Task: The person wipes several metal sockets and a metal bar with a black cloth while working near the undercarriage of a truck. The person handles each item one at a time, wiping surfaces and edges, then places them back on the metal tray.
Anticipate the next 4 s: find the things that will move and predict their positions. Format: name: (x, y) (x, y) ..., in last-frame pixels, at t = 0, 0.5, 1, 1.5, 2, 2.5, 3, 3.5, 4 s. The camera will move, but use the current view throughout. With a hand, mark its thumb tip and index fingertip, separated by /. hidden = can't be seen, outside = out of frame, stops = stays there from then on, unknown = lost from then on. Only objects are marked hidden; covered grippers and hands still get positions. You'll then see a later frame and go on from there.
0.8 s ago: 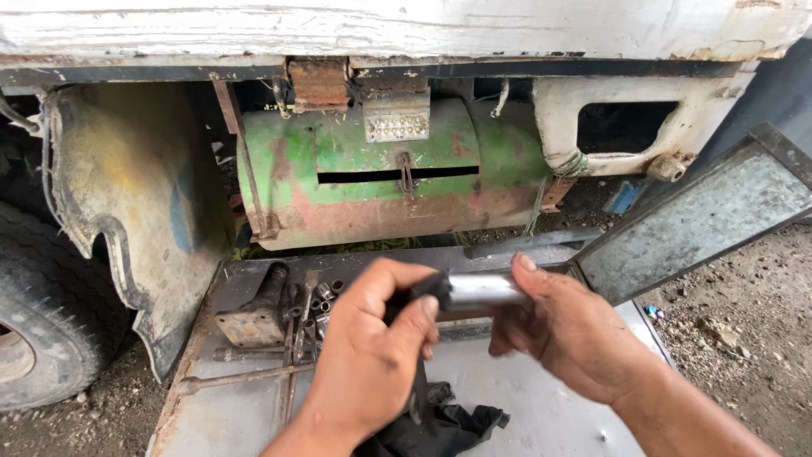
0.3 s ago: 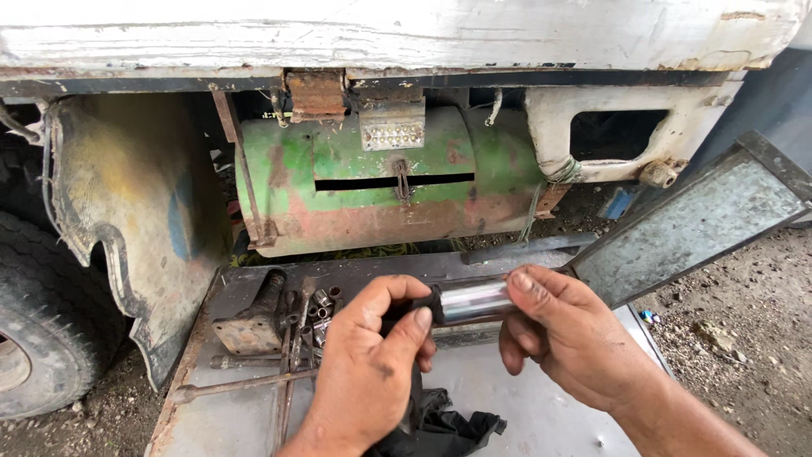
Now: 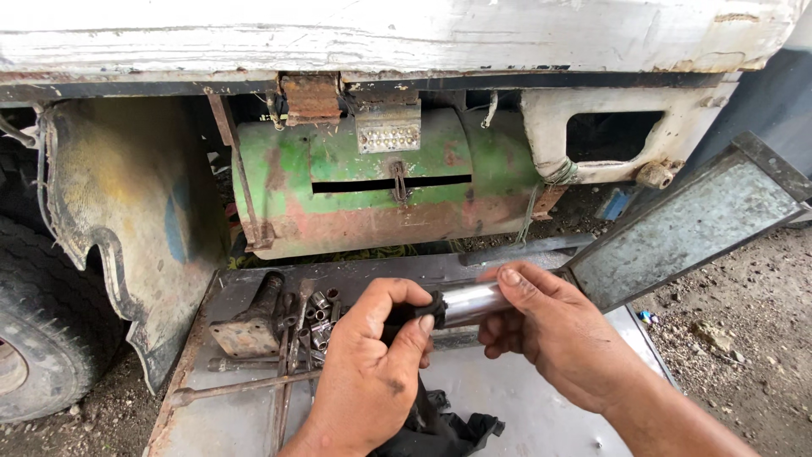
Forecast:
black cloth strip: (411, 322) (407, 340) (406, 333) (418, 332) (407, 325) (407, 315) (407, 325) (408, 314) (424, 329)
left hand: (433, 318)/(430, 303) (422, 305)/(428, 305) (430, 323)/(428, 325) (412, 294)/(432, 284) (423, 308)/(420, 307) (428, 303)/(424, 299) (426, 313)/(421, 307) (430, 318)/(429, 304) (434, 336)/(433, 325)
right hand: (510, 277)/(487, 290) (494, 300)/(484, 273) (504, 292)/(482, 293) (512, 273)/(491, 274) (499, 282)/(480, 303) (499, 286)/(478, 277) (497, 268)/(484, 318) (506, 280)/(481, 282) (506, 266)/(499, 319)

